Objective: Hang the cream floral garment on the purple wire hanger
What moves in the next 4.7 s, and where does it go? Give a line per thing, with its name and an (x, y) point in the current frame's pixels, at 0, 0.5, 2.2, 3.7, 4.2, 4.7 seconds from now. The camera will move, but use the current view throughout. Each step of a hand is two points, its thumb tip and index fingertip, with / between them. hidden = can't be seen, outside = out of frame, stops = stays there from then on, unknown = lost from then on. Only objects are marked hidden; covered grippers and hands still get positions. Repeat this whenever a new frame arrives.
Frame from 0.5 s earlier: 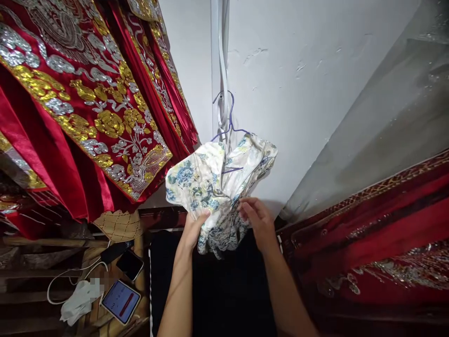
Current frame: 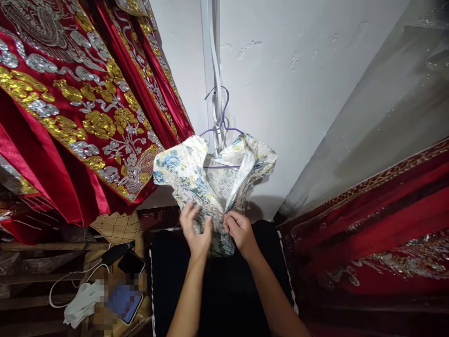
cream floral garment: (214, 187) (224, 180) (221, 232) (240, 195) (258, 190) (240, 254)
purple wire hanger: (222, 142) (222, 142) (222, 142) (222, 142) (237, 119) (209, 185)
left hand: (209, 217)/(199, 209) (237, 225)/(238, 230) (222, 202)/(228, 203) (194, 145)/(195, 146) (195, 128)/(193, 121) (224, 162)/(208, 190)
right hand: (223, 215)/(228, 229) (237, 144)/(238, 154) (221, 219)/(215, 220) (300, 159)/(301, 158) unknown

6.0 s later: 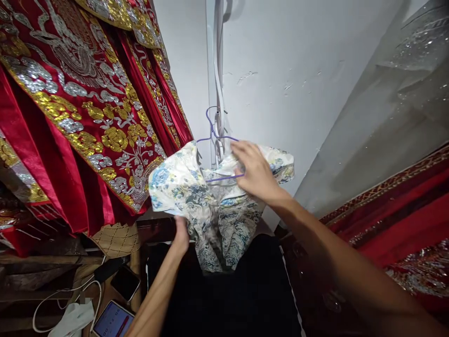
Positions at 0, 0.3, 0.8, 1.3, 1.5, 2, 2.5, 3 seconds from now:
cream floral garment: (217, 201) (215, 201) (212, 199) (219, 193) (220, 195) (220, 199) (217, 201) (235, 226)
right hand: (238, 170)/(225, 145) (217, 203)/(207, 183) (225, 218)/(227, 230) (222, 205)/(223, 215) (227, 159)/(226, 165) (224, 159)/(223, 170) (226, 218)/(226, 229) (232, 214)/(220, 222)

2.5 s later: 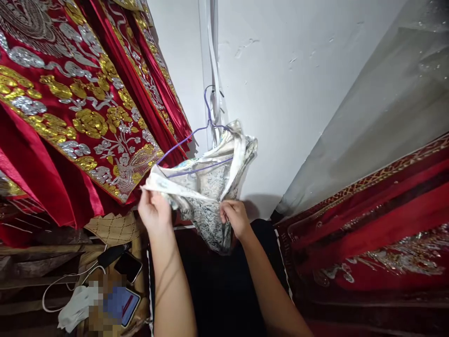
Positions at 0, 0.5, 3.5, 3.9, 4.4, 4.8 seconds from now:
cream floral garment: (213, 189) (230, 215) (221, 215) (165, 254) (219, 188) (212, 191)
purple wire hanger: (207, 148) (207, 148) (186, 148) (180, 175) (244, 130) (221, 141)
left hand: (147, 181)/(159, 178) (220, 207)/(225, 208) (191, 155)/(197, 150) (185, 135)/(193, 170) (153, 160)/(181, 161) (195, 213)/(190, 206)
right hand: (222, 206)/(222, 217) (228, 202)/(216, 211) (208, 168)/(206, 168) (211, 199)/(205, 157) (254, 162)/(261, 123) (241, 170)/(236, 152)

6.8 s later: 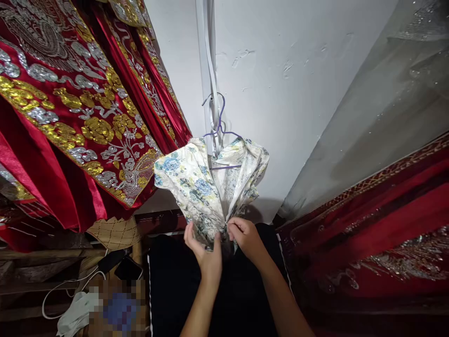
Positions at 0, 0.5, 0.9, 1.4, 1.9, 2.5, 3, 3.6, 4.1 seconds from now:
cream floral garment: (213, 187) (226, 182) (228, 186) (218, 184) (234, 179) (225, 219) (233, 228) (216, 213) (227, 207)
left hand: (215, 231)/(192, 221) (231, 233)/(234, 237) (226, 190)/(222, 174) (158, 160)/(165, 167) (167, 167)/(170, 169) (207, 198)/(213, 199) (219, 229)/(210, 233) (173, 206)/(173, 210) (187, 185)/(178, 190)
right hand: (230, 227)/(231, 236) (233, 171)/(231, 177) (232, 161)/(227, 169) (228, 195)/(229, 205) (242, 207)/(242, 218) (232, 208)/(223, 214) (234, 203)/(234, 200) (235, 177)/(233, 171) (254, 171)/(252, 173)

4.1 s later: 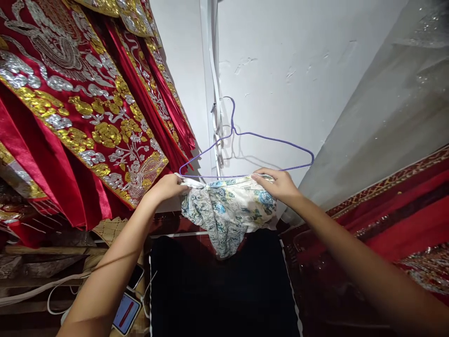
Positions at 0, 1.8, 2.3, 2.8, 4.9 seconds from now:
cream floral garment: (228, 211) (238, 191) (203, 261) (203, 193) (216, 194)
purple wire hanger: (237, 152) (232, 127) (187, 186) (201, 135) (210, 153)
left hand: (189, 188)/(180, 192) (185, 143)/(186, 142) (203, 165)/(192, 185) (166, 156)/(186, 164) (215, 201)/(215, 195)
right hand: (255, 175)/(254, 178) (299, 158)/(294, 159) (242, 239)/(232, 200) (234, 147)/(233, 125) (220, 154)/(218, 161)

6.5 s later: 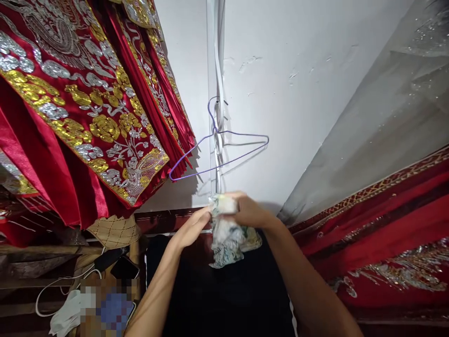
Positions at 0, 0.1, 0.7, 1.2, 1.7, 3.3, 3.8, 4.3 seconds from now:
cream floral garment: (228, 234) (224, 214) (219, 205) (227, 193) (242, 186) (221, 201) (214, 196) (217, 190)
purple wire hanger: (217, 150) (217, 150) (217, 150) (220, 138) (215, 128) (223, 151) stops
left hand: (213, 212)/(221, 217) (210, 223)/(209, 232) (179, 178)/(182, 181) (182, 153)/(190, 148) (194, 138)/(194, 136) (194, 213)/(191, 207) (200, 222)/(195, 212) (217, 230)/(218, 227)
right hand: (221, 216)/(215, 208) (228, 180)/(222, 172) (250, 165)/(258, 172) (268, 158)/(276, 146) unknown

